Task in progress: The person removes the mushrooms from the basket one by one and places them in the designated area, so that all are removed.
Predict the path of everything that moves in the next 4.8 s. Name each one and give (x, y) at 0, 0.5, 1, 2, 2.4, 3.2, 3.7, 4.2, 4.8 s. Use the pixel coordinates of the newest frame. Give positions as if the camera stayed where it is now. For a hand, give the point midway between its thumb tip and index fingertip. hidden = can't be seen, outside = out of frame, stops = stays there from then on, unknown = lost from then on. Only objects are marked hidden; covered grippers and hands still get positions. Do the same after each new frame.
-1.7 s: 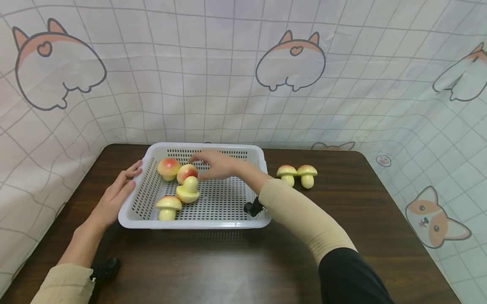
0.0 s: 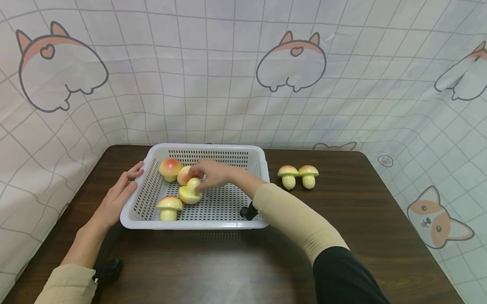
yellow toy mushroom with red-tipped cap: (191, 193) (194, 193) (197, 195) (205, 197) (205, 196) (208, 186) (213, 177) (226, 172) (244, 170)
right hand: (194, 185) (198, 187) (199, 189) (204, 194) (200, 195) (203, 185) (208, 176) (220, 171) (237, 168)

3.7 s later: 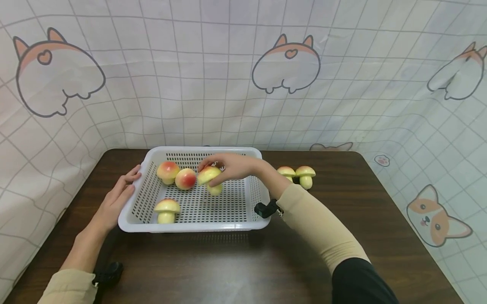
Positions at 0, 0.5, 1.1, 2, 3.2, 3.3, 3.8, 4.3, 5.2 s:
yellow toy mushroom with red-tipped cap: (211, 179) (223, 174) (241, 171) (271, 168) (309, 169) (312, 169) (323, 172) (330, 178) (327, 178)
right hand: (205, 178) (217, 173) (234, 169) (263, 166) (303, 165) (306, 165) (317, 167) (324, 172) (322, 171)

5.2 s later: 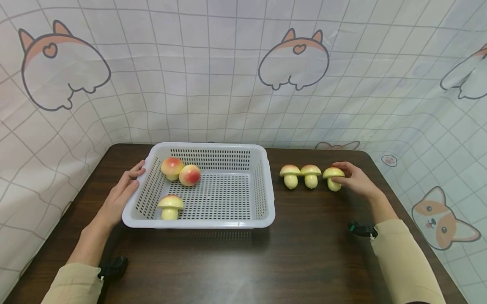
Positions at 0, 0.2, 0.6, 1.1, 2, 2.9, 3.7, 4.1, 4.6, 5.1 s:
right hand: (328, 170) (330, 169) (328, 169) (328, 169) (334, 158) (293, 140) (253, 140) (232, 145) (205, 160) (188, 175)

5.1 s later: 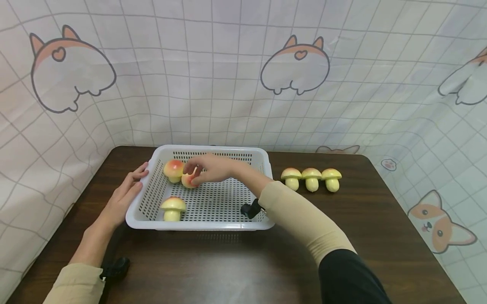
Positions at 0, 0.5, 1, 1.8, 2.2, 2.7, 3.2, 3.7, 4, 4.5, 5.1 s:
yellow toy mushroom with red-tipped cap: (173, 209) (173, 209) (173, 209) (179, 208) (187, 206) (190, 201) (197, 190) (214, 180) (221, 177) (234, 178) (254, 176)
right hand: (191, 178) (176, 192) (175, 207) (181, 203) (181, 206) (183, 201) (190, 191) (206, 181) (212, 178) (226, 179) (245, 175)

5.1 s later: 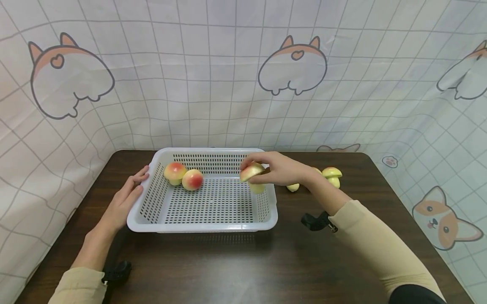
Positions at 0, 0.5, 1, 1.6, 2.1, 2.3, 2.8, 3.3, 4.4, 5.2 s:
yellow toy mushroom with red-tipped cap: (254, 177) (269, 179) (282, 182) (291, 190) (294, 197) stops
right hand: (245, 176) (261, 176) (274, 179) (283, 185) (286, 191) (286, 193) (287, 195) (289, 195) (297, 194) (297, 192)

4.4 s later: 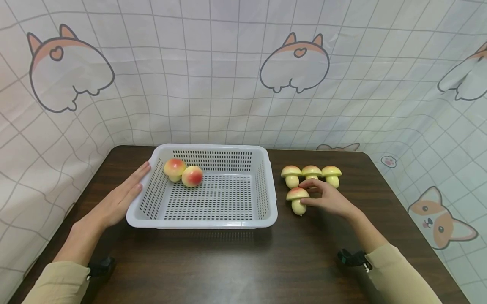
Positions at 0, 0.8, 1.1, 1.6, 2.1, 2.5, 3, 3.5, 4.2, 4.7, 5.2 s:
right hand: (297, 192) (297, 190) (297, 189) (301, 186) (298, 173) (282, 162) (261, 152) (239, 149) (215, 156) (202, 165) (197, 170)

